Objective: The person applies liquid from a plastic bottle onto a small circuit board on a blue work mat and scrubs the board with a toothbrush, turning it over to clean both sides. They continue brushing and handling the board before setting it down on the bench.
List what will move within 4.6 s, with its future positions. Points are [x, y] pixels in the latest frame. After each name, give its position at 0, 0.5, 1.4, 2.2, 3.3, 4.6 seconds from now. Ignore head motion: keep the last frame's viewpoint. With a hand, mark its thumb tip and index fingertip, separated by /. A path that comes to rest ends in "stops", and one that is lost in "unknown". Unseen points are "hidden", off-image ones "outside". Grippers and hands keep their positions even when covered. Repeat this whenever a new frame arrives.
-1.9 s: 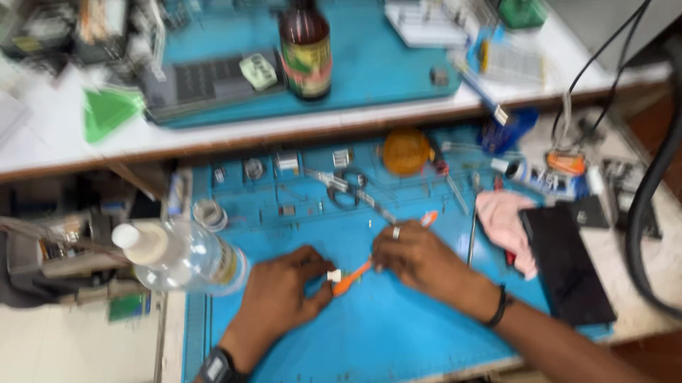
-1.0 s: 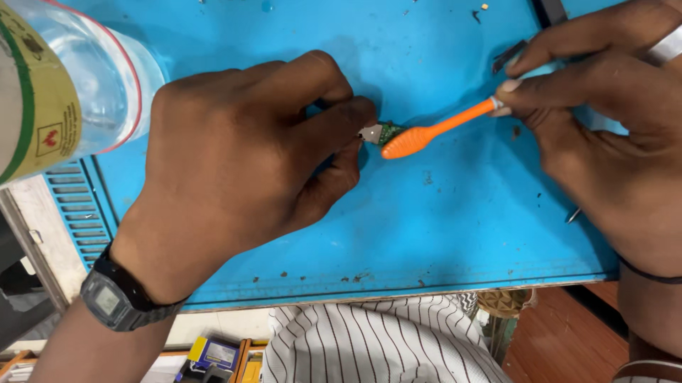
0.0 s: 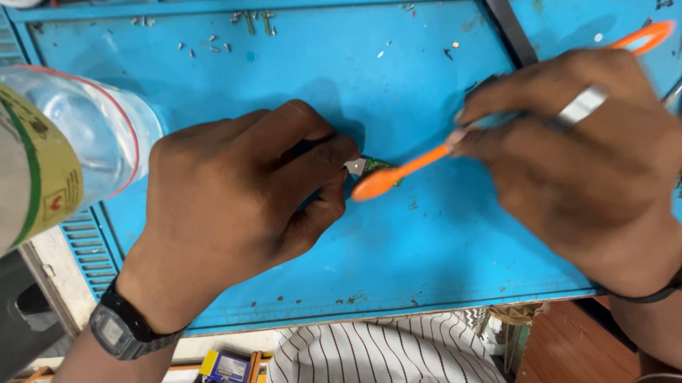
orange toothbrush: [490, 123] [531, 105] [447, 110] [468, 90] [472, 95] [470, 120]
small green USB circuit board: [372, 169] [367, 160] [363, 129] [356, 123] [372, 152] [359, 185]
left hand: [336, 176]/[347, 153] [334, 174]/[341, 151] [328, 134]/[339, 111] [314, 140]/[329, 109] [332, 159]/[347, 133] [331, 179]/[341, 164]
right hand: [490, 134]/[467, 129] [512, 129]/[505, 121] [452, 123]/[447, 119] [456, 110]/[453, 104] [470, 117]/[464, 118] [463, 139]/[456, 139]

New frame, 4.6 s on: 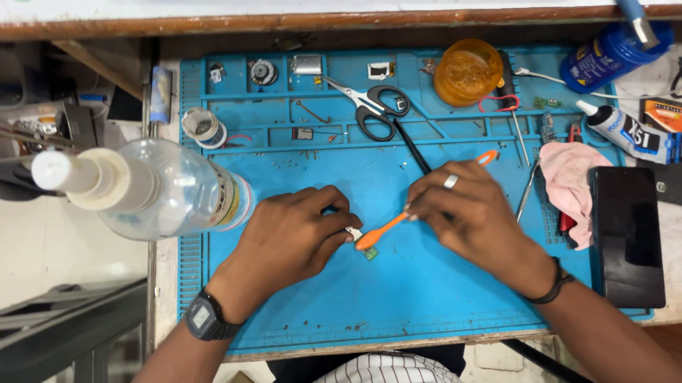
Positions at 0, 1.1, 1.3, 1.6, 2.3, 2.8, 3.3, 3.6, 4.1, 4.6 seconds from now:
orange toothbrush: [424, 204] [417, 206] [428, 195] [421, 205] [438, 182] [425, 197] [422, 200] [433, 199] [426, 191] [421, 199]
left hand: [345, 238]/[351, 229] [346, 239]/[353, 232] [344, 237]/[353, 230] [346, 238]/[353, 231] [346, 237]/[353, 230] [346, 237]/[353, 230] [350, 238]/[355, 231] [356, 246]/[362, 237] stops
right hand: [424, 217]/[417, 214] [430, 217]/[418, 210] [434, 213]/[422, 207] [432, 213]/[421, 208] [439, 205]/[425, 199] [427, 212]/[420, 209] [419, 213]/[402, 211] [389, 245]/[410, 217] [383, 242]/[400, 223] [380, 248]/[399, 227]

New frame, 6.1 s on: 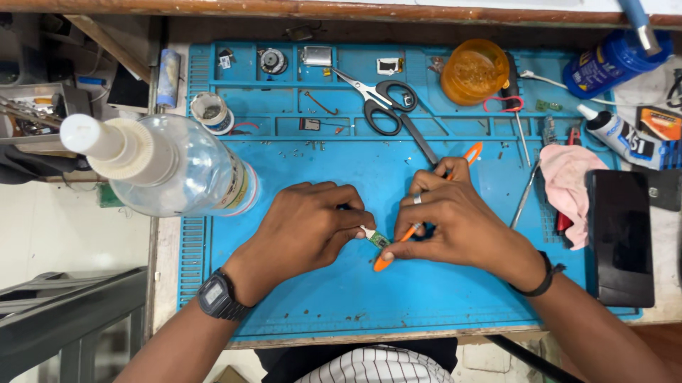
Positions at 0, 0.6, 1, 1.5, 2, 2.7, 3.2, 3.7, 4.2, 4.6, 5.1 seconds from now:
orange toothbrush: [425, 213] [462, 186] [449, 195] [435, 205] [452, 191] [424, 210] [430, 201] [423, 203] stops
small green USB circuit board: [376, 238] [376, 241] [365, 254] [362, 245] [364, 246] [368, 248] [370, 250] [370, 250] [368, 254] [369, 252] [371, 249]
left hand: [360, 236]/[370, 231] [361, 242]/[368, 233] [350, 262]/[349, 251] [361, 264]/[360, 239] [357, 204]/[341, 202] [355, 258]/[361, 242] [361, 257]/[371, 229] [356, 250]/[368, 228] [353, 257]/[363, 234] [356, 254]/[362, 238] [358, 254]/[364, 237]
right hand: [395, 255]/[412, 236] [417, 221]/[437, 206] [408, 231]/[424, 214] [399, 239]/[414, 227] [412, 214]/[429, 205] [384, 246]/[402, 230] [384, 246]/[398, 229] [382, 244]/[395, 226] [385, 248]/[401, 232] [379, 255]/[394, 241] [380, 248]/[391, 238]

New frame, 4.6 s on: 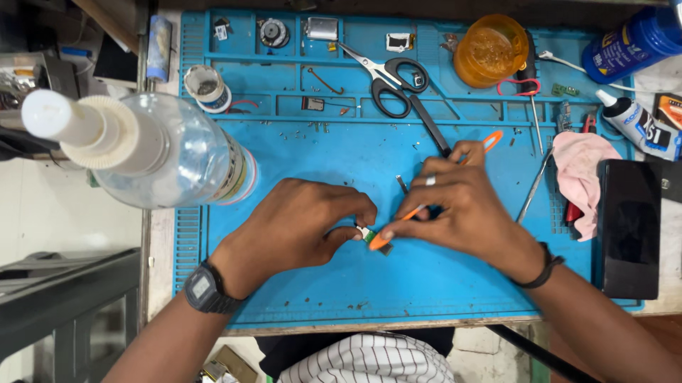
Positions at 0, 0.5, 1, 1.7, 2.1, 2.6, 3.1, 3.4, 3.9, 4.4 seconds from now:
left hand: [359, 242]/[366, 226] [361, 241]/[367, 225] [360, 240]/[368, 226] [356, 237]/[377, 225] [360, 236]/[381, 228] [359, 234]/[379, 228] [358, 234]/[376, 229] [357, 234]/[378, 232] [356, 245]/[370, 235] [360, 246]/[364, 239]
right hand: [382, 243]/[398, 229] [383, 236]/[395, 226] [386, 234]/[399, 222] [399, 254]/[408, 234] [402, 249]/[414, 229] [406, 251]/[412, 230] [405, 251]/[411, 234] [406, 250]/[414, 230] [404, 258]/[412, 233] [395, 258]/[405, 236]

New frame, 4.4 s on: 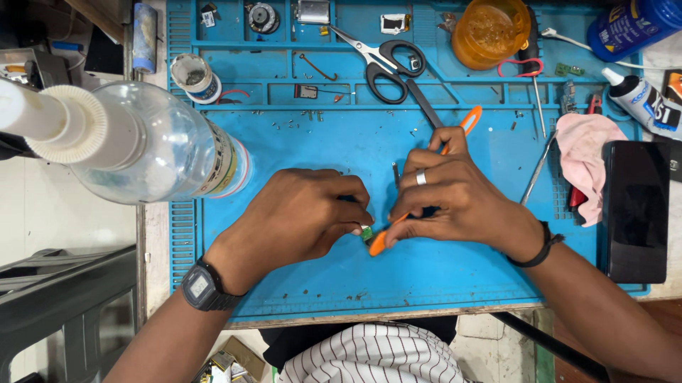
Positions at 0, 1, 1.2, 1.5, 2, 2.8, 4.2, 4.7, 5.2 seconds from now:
orange toothbrush: [421, 188] [426, 191] [418, 194] [419, 190] [438, 172] [462, 178] [465, 192] [442, 208] [443, 211]
small green USB circuit board: [368, 235] [368, 237] [368, 235] [372, 238] [374, 215] [380, 211] [367, 200] [361, 205] [359, 212]
left hand: [357, 237]/[362, 229] [358, 236]/[365, 228] [356, 238]/[362, 229] [359, 238]/[364, 224] [353, 228]/[362, 213] [344, 225]/[380, 214] [380, 214]/[367, 191] [375, 210]/[367, 196] [361, 208]/[358, 202]
right hand: [393, 248]/[404, 225] [396, 253]/[405, 230] [388, 247]/[399, 226] [385, 237]/[399, 217] [388, 226]/[402, 206] [413, 223]/[433, 199] [434, 197]/[438, 175] [398, 215]/[393, 203] [399, 220]/[396, 207]

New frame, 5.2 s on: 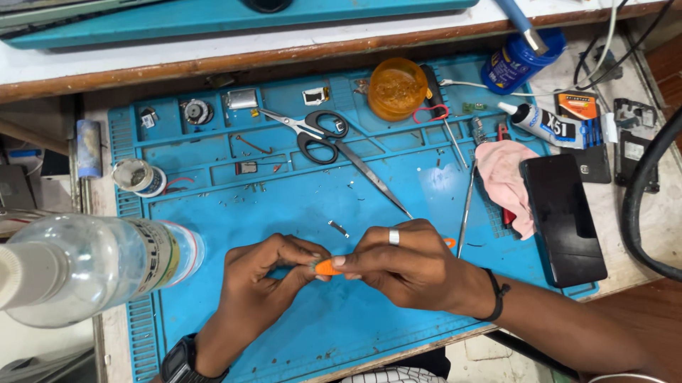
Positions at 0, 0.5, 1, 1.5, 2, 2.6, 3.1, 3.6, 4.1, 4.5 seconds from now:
orange toothbrush: [386, 255] [383, 266] [390, 253] [403, 249] [388, 258] [417, 249] [402, 263] [388, 271] [410, 269] [396, 267]
small green USB circuit board: [315, 268] [323, 278] [324, 260] [329, 261] [323, 267] [325, 270] [323, 270] [324, 273] [326, 276] [335, 287]
left hand: [317, 264]/[313, 260] [329, 281]/[327, 260] [325, 259]/[311, 245] [327, 262]/[307, 222] [328, 268]/[317, 230] [324, 264]/[312, 237] [321, 262]/[311, 243] [333, 275]/[343, 237] [320, 265]/[318, 248] [321, 280]/[336, 268]
right hand: [351, 271]/[339, 262] [354, 274]/[348, 265] [359, 259]/[351, 251] [370, 256]/[365, 242] [354, 266]/[344, 261] [384, 255]/[385, 239] [369, 274]/[370, 259] [357, 291]/[344, 284] [378, 285]/[378, 268] [361, 298]/[356, 285]

